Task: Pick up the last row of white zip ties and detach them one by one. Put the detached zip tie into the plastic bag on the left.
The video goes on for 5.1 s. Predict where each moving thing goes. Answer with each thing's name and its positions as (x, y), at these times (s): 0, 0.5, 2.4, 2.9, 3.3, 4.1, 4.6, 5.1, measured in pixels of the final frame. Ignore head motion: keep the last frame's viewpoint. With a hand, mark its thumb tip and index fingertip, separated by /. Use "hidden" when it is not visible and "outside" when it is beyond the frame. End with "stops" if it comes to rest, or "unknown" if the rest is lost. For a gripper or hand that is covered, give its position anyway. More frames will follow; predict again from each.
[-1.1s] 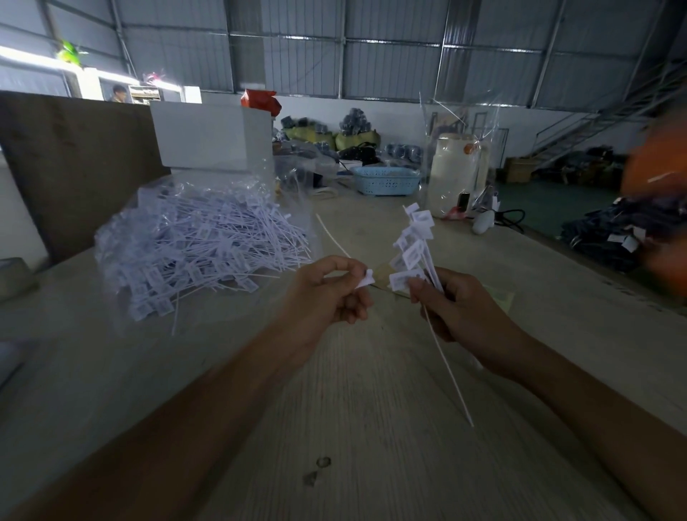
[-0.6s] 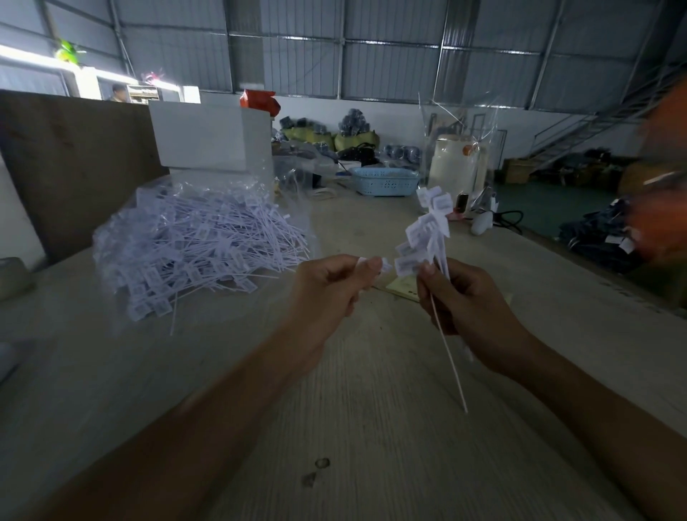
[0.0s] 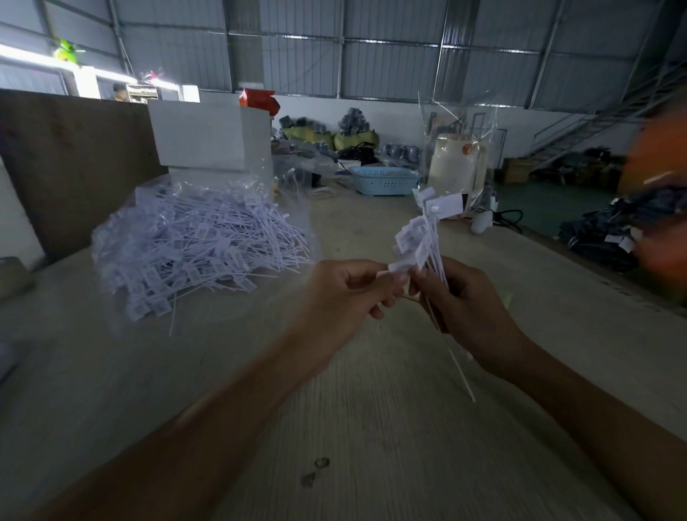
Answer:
bunch of white zip ties: (428, 245) (408, 252) (389, 269) (340, 265) (367, 236) (275, 228) hidden hidden
left hand: (402, 272)/(406, 280) (375, 256)/(392, 264) (424, 287)/(417, 237) (373, 249)/(341, 218) (236, 256)/(211, 223) (213, 255)/(188, 233) (236, 269)/(218, 238) (279, 285)/(283, 259)
right hand: (419, 266)/(409, 289) (408, 280)/(410, 300) (357, 323)/(364, 347) (373, 306)/(373, 325) (398, 276)/(397, 284) (291, 231)/(293, 226) (261, 252)/(270, 223) (291, 285)/(288, 256)

